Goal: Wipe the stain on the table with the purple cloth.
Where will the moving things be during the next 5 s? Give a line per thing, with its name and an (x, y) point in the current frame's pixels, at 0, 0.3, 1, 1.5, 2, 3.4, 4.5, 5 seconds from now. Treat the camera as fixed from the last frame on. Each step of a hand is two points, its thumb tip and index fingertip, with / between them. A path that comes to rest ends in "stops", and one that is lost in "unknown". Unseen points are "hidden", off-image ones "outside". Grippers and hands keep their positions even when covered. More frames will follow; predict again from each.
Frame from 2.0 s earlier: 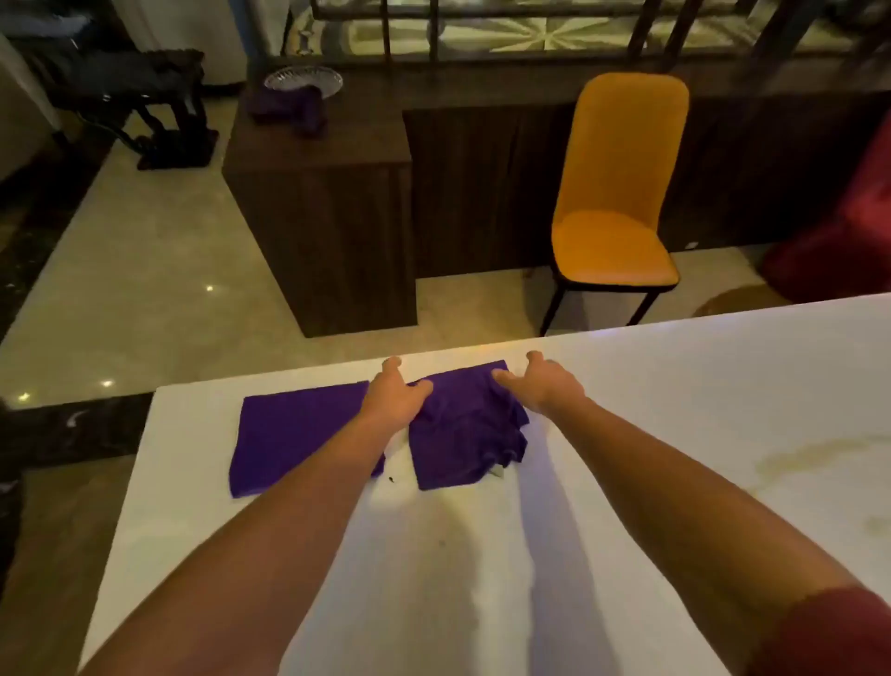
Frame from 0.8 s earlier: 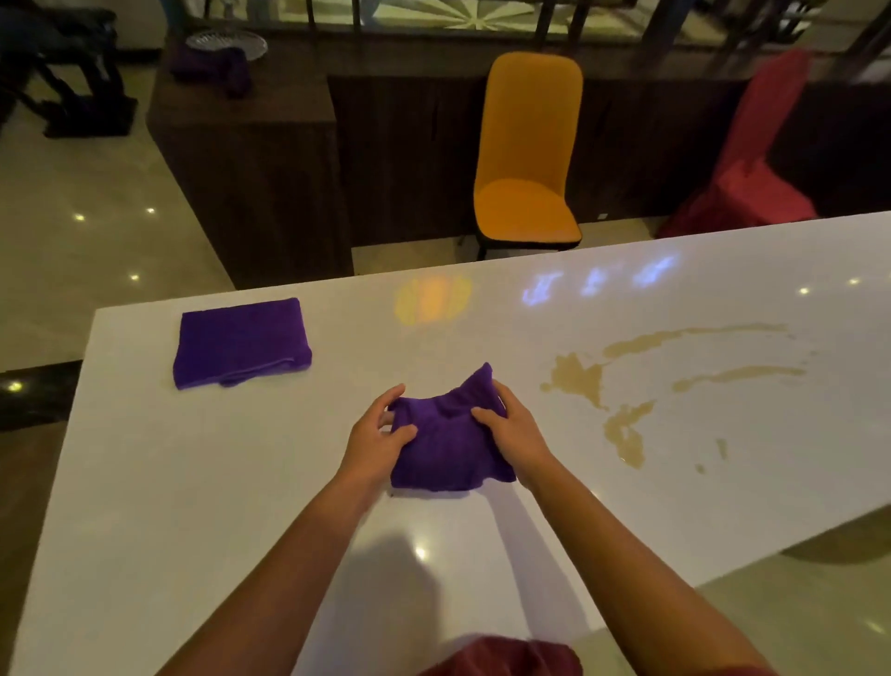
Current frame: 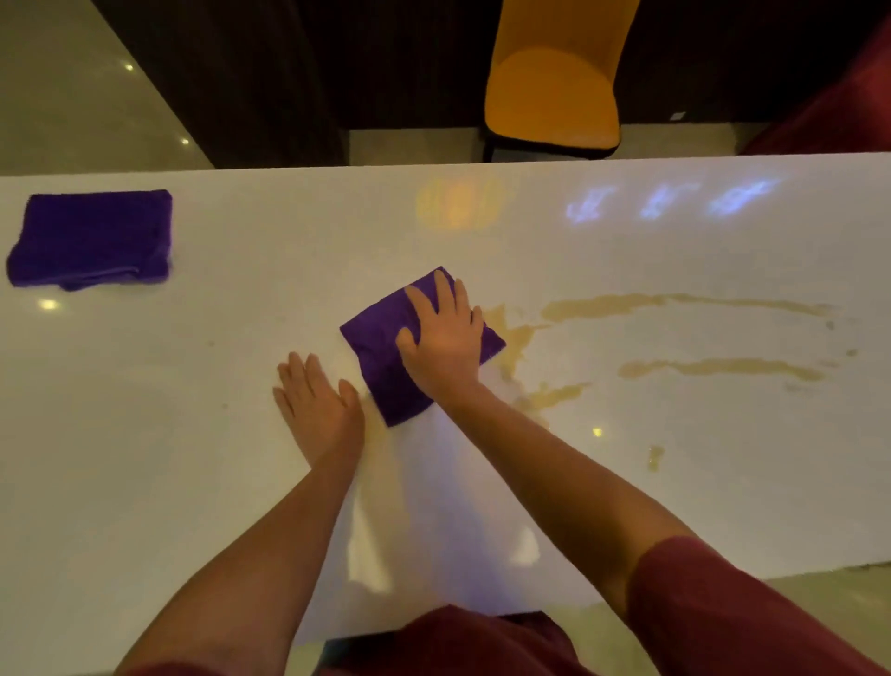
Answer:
dark purple cloth with tag: (415, 344) (415, 336) (478, 319) (595, 262) (567, 308) (743, 251) (749, 335) (753, 317)
left hand: (340, 386)/(309, 362) (343, 384)/(310, 364) (346, 384)/(309, 366) (471, 331)/(433, 319) (466, 333)/(436, 315) (640, 287)/(601, 275) (641, 281)/(598, 276) (743, 431)/(708, 407)
right hand: (407, 328)/(415, 288) (374, 335)/(390, 300) (444, 328)/(446, 290) (560, 260)/(568, 232) (536, 319)/(533, 283) (717, 251)/(714, 223) (719, 341)/(715, 307) (732, 335)/(713, 300)

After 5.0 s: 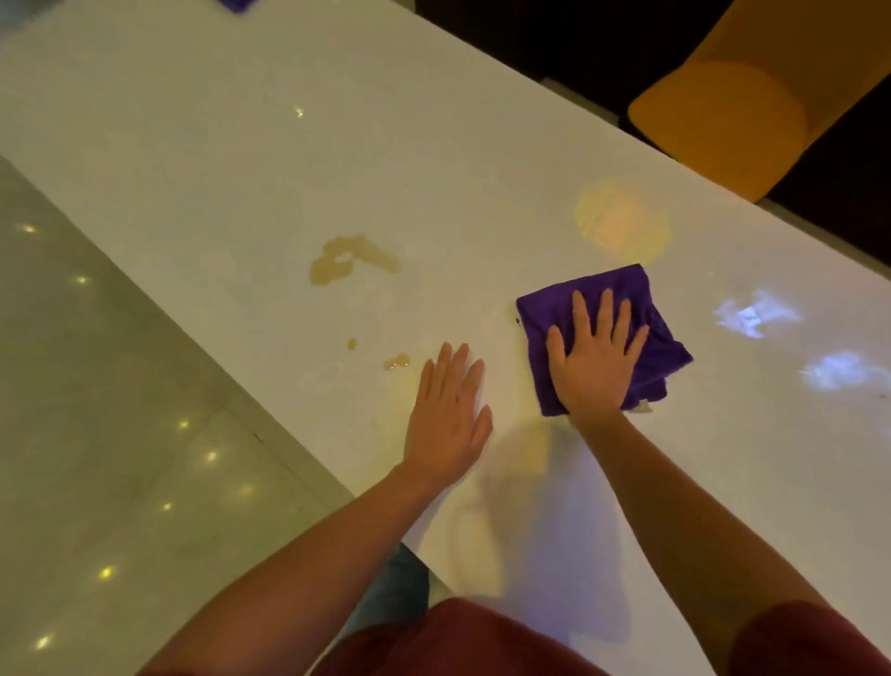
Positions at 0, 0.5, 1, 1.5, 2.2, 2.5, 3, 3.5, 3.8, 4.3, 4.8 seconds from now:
dark purple cloth with tag: (600, 339) (568, 349) (480, 273) (433, 274) (412, 268) (403, 282) (354, 177) (290, 155) (349, 261) (350, 149) (374, 325)
left hand: (483, 409)/(475, 365) (486, 419)/(473, 372) (393, 373)/(402, 348) (236, 228)/(218, 206) (235, 226)/(217, 204) (233, 225)/(215, 203) (233, 224)/(216, 202) (223, 205)/(210, 200) (229, 217)/(207, 203) (229, 212)/(211, 205) (287, 259)/(280, 237)
right hand: (556, 329)/(583, 301) (525, 340)/(552, 310) (440, 267)/(470, 240) (396, 266)/(425, 239) (383, 267)/(403, 237) (358, 288)/(386, 256) (309, 183)/(335, 156) (247, 170)/(267, 140) (315, 285)/(324, 245) (305, 148)/(334, 126) (331, 345)/(343, 304)

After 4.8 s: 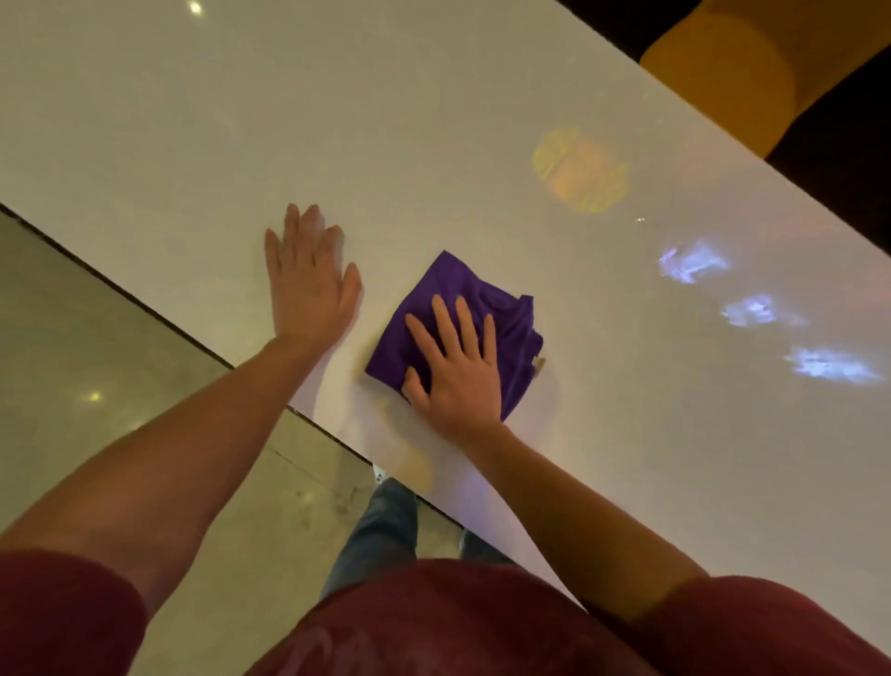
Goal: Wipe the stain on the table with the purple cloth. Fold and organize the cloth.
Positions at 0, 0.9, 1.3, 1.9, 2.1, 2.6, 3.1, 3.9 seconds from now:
dark purple cloth with tag: (457, 339) (811, 455) (822, 283) (666, 228) (697, 311) (647, 451) (542, 508) (146, 367)
left hand: (344, 264)/(327, 233) (565, 308)/(522, 280) (559, 304)/(517, 280) (562, 304)/(523, 276) (567, 307)/(525, 276) (540, 365)/(521, 323) (522, 413)/(524, 415) (146, 305)/(151, 294)
right hand: (410, 364)/(416, 315) (746, 440)/(770, 406) (752, 262)/(773, 239) (590, 238)/(607, 201) (618, 316)/(644, 278) (578, 439)/(602, 407) (531, 432)/(553, 412) (222, 289)/(276, 292)

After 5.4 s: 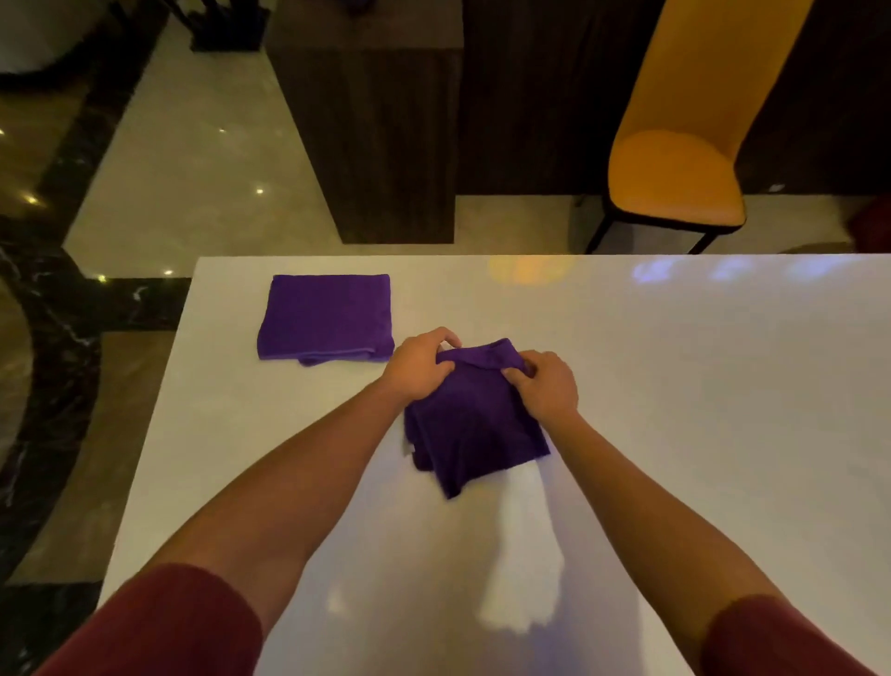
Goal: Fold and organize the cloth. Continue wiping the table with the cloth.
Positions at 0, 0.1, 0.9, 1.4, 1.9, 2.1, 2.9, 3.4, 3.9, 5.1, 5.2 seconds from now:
dark purple cloth with tag: (475, 415) (477, 394) (461, 319) (478, 323) stops
folded purple cloth: (327, 318) (327, 318) (327, 318) (334, 322) (359, 370) (428, 372) (716, 438) (710, 400) (594, 375) (576, 508) (642, 554)
left hand: (450, 364)/(458, 349) (457, 340)/(463, 327) (436, 269)/(429, 242) (293, 302)/(264, 319) (344, 323)/(345, 317) (401, 340)/(401, 322) (741, 454)/(717, 432) (525, 533)/(479, 528) (522, 533)/(474, 525) (582, 625)/(527, 621) (581, 642)/(527, 647)
right hand: (506, 368)/(508, 365) (512, 346)/(520, 341) (500, 281)/(514, 259) (367, 321)/(386, 297) (393, 371)/(408, 373) (468, 399)/(481, 384) (783, 427)/(757, 391) (716, 392)/(737, 367) (582, 384)/(590, 343) (590, 563)/(566, 507) (664, 614)/(628, 556)

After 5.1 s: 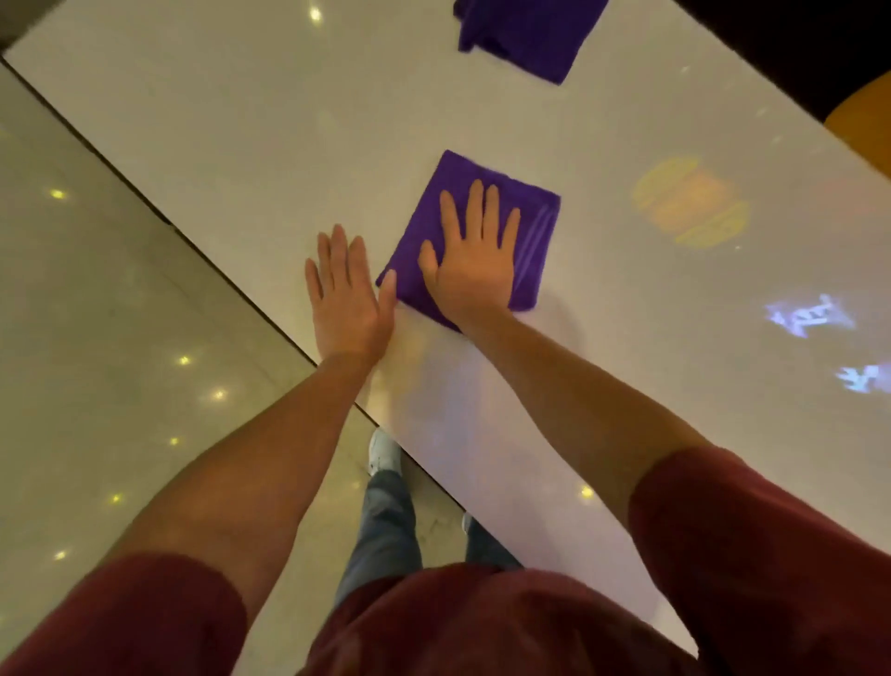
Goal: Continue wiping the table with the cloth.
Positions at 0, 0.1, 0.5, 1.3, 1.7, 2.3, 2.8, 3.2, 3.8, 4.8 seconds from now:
folded purple cloth: (472, 243) (491, 317) (605, 293) (630, 423) (625, 359) (817, 448) (757, 476) (795, 632) (843, 579) outside
left hand: (385, 272)/(352, 243) (372, 276)/(335, 250) (442, 349)/(403, 317) (478, 413)/(459, 370) (484, 407)/(464, 367) (590, 430)/(558, 387) (598, 434)/(566, 388) (654, 526)/(647, 474) (667, 530)/(647, 478) (881, 521)/(836, 472)
right hand: (432, 243)/(456, 199) (449, 321)/(467, 271) (566, 290)/(590, 247) (590, 416)/(625, 374) (595, 347)/(634, 311) (783, 435)/(821, 401) (721, 470)/(754, 428) (752, 626)/(770, 572) (808, 579)/(830, 533) outside

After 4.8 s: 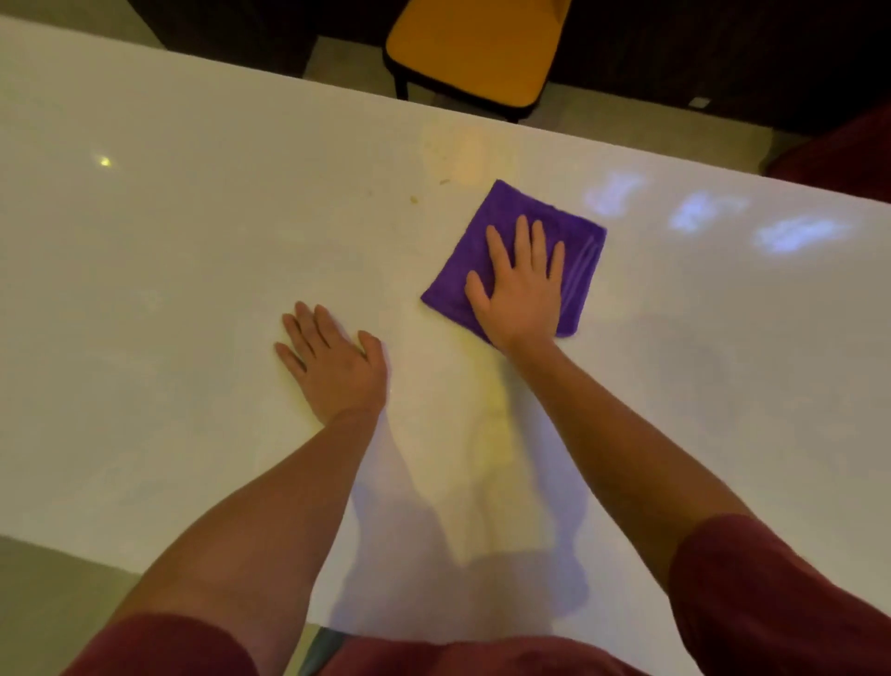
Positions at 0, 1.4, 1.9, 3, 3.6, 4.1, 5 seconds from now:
folded purple cloth: (517, 263) (464, 259) (311, 142) (121, 236) outside (94, 267) (75, 370)
left hand: (356, 338)/(312, 318) (192, 265)/(161, 239) (191, 259)/(162, 233) outside outside outside outside
right hand: (474, 273)/(499, 232) (425, 246)/(478, 225) (265, 146)/(303, 112) (86, 258)/(105, 214) outside (67, 288)/(88, 245) (32, 398)/(61, 346)

